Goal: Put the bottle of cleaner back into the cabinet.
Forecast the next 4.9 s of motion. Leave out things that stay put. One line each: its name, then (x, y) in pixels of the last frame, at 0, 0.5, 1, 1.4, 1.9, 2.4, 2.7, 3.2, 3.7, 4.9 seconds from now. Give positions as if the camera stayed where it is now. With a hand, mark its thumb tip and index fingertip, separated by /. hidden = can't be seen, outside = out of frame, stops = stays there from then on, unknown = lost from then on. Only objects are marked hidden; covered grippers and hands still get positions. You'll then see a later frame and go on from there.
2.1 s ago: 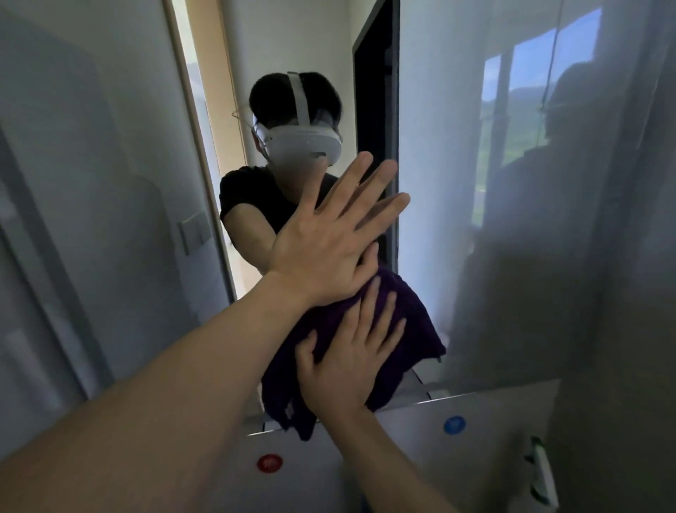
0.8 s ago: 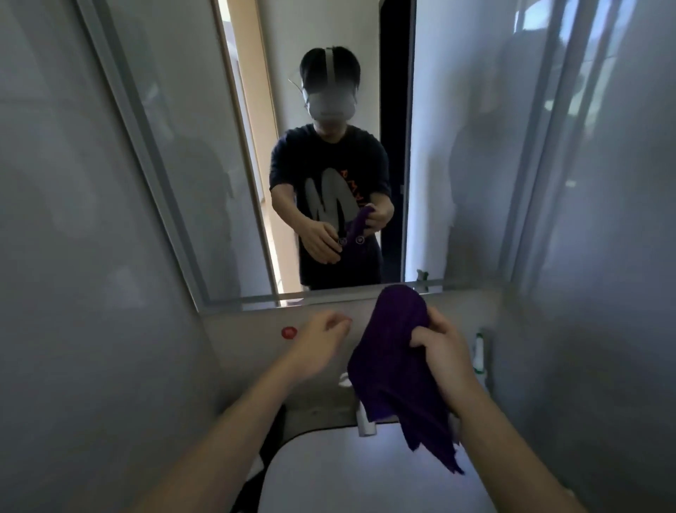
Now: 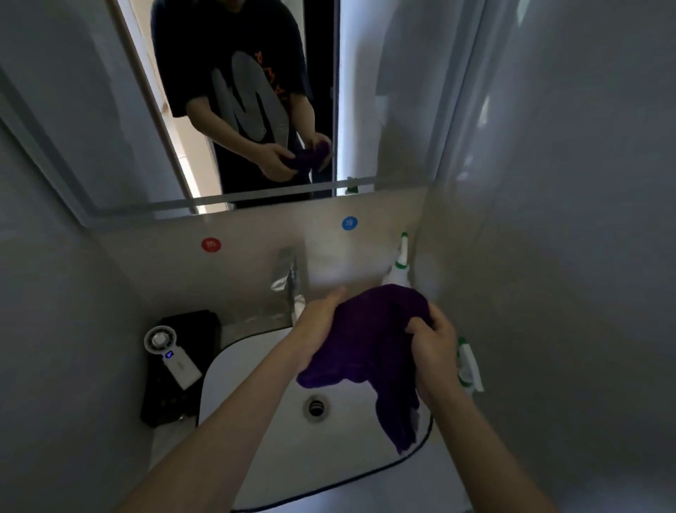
purple towel: (372, 349) (403, 304) (392, 361) (400, 356) stops
white spray bottle with green trigger: (463, 381) (463, 381) (463, 381) (463, 381) (474, 376) (361, 398) (324, 447) (383, 440) stops
left hand: (345, 288)/(361, 310) (365, 276)/(370, 273) (382, 354)/(380, 347) (414, 349)/(421, 348) (398, 369)/(411, 371) (314, 364)/(328, 356) (303, 358)/(316, 363) (332, 354)/(334, 381) (331, 362)/(341, 370) (330, 359)/(340, 354)
right hand: (408, 331)/(399, 299) (448, 309)/(442, 295) (434, 326)/(422, 325) (464, 342)/(465, 333) (489, 333)/(481, 322) (386, 347)/(371, 328) (341, 367)/(328, 354) (364, 368)/(354, 362) (365, 366)/(357, 368) (361, 359)/(365, 336)

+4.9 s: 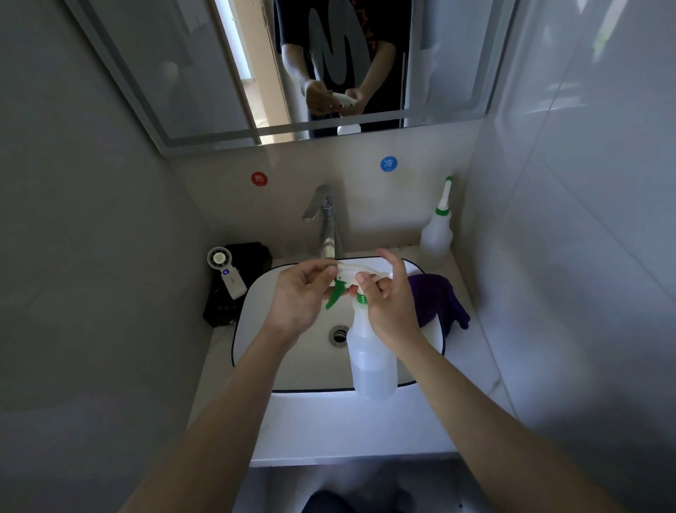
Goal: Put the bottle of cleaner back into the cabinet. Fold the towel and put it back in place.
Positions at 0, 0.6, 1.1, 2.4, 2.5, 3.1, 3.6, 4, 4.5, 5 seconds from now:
white spray bottle with green trigger: (371, 345) (324, 442) outside outside outside (413, 506) (429, 463) (413, 436) (404, 430) (404, 430)
left hand: (330, 270)/(339, 267) (274, 333)/(279, 358) (337, 493)/outside outside outside outside (394, 478)/(399, 463) (377, 470)/(386, 459) (374, 474)/(384, 455) outside/(427, 510)
right hand: (360, 275)/(369, 257) (304, 352)/(304, 355) outside outside outside outside (417, 482)/(441, 469) (405, 449)/(432, 439) (394, 482)/(416, 473) outside

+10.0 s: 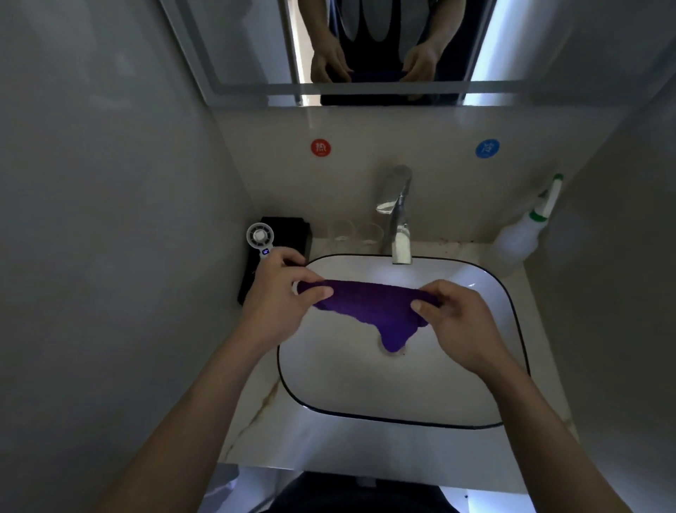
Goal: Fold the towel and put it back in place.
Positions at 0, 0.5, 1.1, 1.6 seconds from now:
purple towel: (372, 307) (280, 322) (250, 395) (253, 395)
left hand: (329, 289)/(329, 284) (232, 290)/(235, 294) (229, 451)/(233, 434) (232, 420)/(233, 410)
right hand: (416, 303)/(412, 302) (325, 289)/(313, 281) (273, 475)/(263, 423) (269, 422)/(264, 427)

